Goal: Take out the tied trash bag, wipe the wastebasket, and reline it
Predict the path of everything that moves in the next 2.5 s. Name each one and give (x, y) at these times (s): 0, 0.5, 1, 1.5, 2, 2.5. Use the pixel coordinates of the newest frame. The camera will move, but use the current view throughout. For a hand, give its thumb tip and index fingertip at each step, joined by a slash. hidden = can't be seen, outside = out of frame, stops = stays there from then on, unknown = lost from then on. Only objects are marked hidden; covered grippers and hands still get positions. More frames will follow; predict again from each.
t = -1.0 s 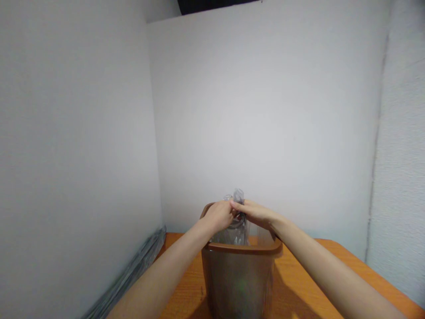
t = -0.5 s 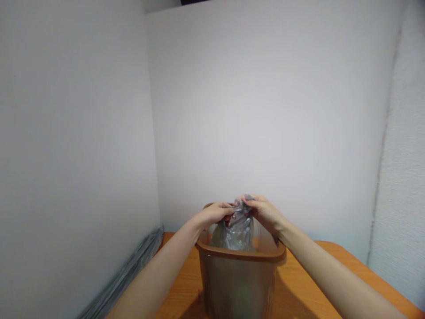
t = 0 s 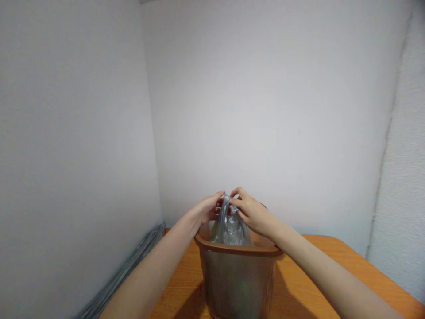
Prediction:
filled translucent trash bag: (230, 232) (228, 232) (232, 234) (242, 180) (364, 227) (345, 251)
brown plastic wastebasket: (238, 270) (238, 270) (238, 270) (235, 264) stops
left hand: (226, 192)/(228, 206) (218, 192)/(215, 197) (233, 189)/(232, 195) (205, 198)/(201, 200) (208, 211)/(209, 219) (208, 222)/(210, 230)
right hand: (238, 208)/(227, 210) (246, 220)/(232, 218) (241, 226)/(241, 233) (279, 125)/(269, 129) (331, 148)/(321, 154) (351, 217)/(352, 215)

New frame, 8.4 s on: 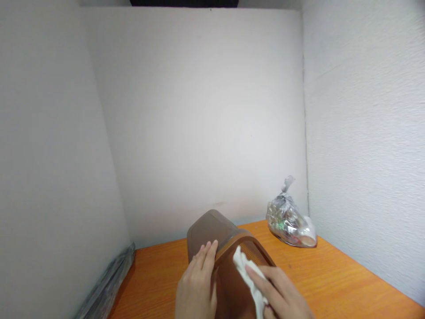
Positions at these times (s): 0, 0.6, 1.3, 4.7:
brown plastic wastebasket: (227, 264) (218, 271) (217, 284) (208, 252)
white cleaning wipe: (251, 277) (260, 261) (242, 233) (195, 318)
empty gray plastic bin liner: (108, 285) (108, 285) (108, 285) (150, 219)
left hand: (206, 269)/(217, 243) (183, 286)/(187, 260) (194, 262)/(200, 237) outside/(94, 282)
right hand: (268, 290)/(248, 261) (264, 272)/(258, 263) (254, 242)/(246, 239) (199, 214)/(195, 211)

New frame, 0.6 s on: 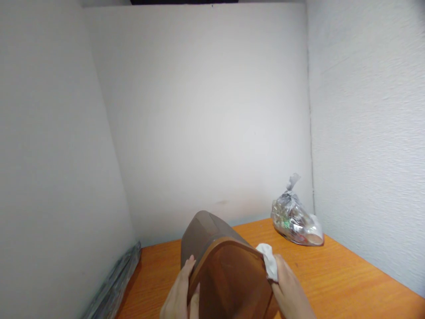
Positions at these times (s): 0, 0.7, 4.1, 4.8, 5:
brown plastic wastebasket: (224, 270) (224, 284) (214, 251) stops
white cleaning wipe: (268, 261) (249, 232) (204, 318) stops
empty gray plastic bin liner: (114, 284) (114, 284) (156, 218) (190, 212) (199, 222)
left hand: (190, 285)/(193, 259) (201, 261)/(207, 236) outside/(103, 280) (189, 211)/(168, 202) (175, 240)/(156, 231)
right hand: (272, 272)/(264, 262) (261, 241)/(253, 239) (205, 213)/(201, 210) (198, 207)/(204, 204) (229, 208)/(231, 202)

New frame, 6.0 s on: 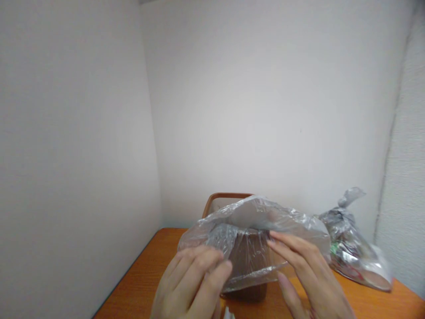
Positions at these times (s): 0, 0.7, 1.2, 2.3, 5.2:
brown plastic wastebasket: (240, 250) (240, 250) (240, 250) (240, 250) (246, 269)
empty gray plastic bin liner: (252, 239) (234, 210) (236, 209) (239, 228) (245, 272)
left hand: (212, 283)/(227, 266) (212, 189)/(214, 196) unknown
right hand: (285, 273)/(272, 248) (249, 188)/(249, 196) (256, 193)/(249, 202) (283, 255)/(277, 251) unknown

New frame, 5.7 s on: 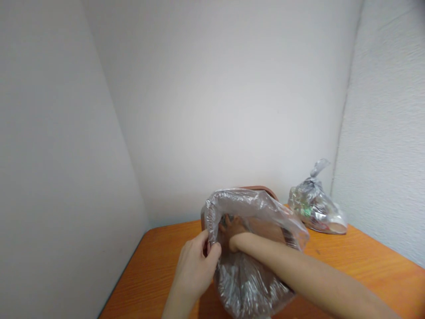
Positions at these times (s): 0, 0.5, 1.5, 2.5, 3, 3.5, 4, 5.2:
brown plastic wastebasket: (251, 250) (253, 245) (245, 247) (241, 247) (240, 248) (240, 247) (244, 249) (249, 251)
empty gray plastic bin liner: (252, 255) (255, 245) (246, 244) (241, 246) (241, 247) (241, 246) (246, 248) (253, 252)
left hand: (215, 245)/(219, 252) (214, 230)/(217, 235) (208, 234)/(211, 238) (193, 218)/(191, 232) (197, 215)/(196, 228) (184, 216)/(184, 221) (205, 233)/(213, 214) (208, 234)/(216, 215)

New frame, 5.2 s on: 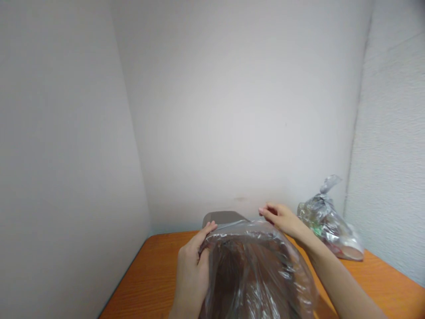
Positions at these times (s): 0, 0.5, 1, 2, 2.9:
brown plastic wastebasket: (249, 269) (238, 268) (243, 264) (245, 267) (233, 261)
empty gray plastic bin liner: (254, 270) (239, 266) (244, 263) (246, 267) (236, 260)
left hand: (209, 246)/(217, 227) (199, 237)/(203, 221) (188, 234)/(179, 217) (204, 246)/(197, 254) (185, 235)/(183, 250)
right hand: (258, 210)/(264, 220) (266, 234)/(260, 230) (271, 223)/(266, 222) (272, 222)/(266, 220) (283, 242)/(273, 243)

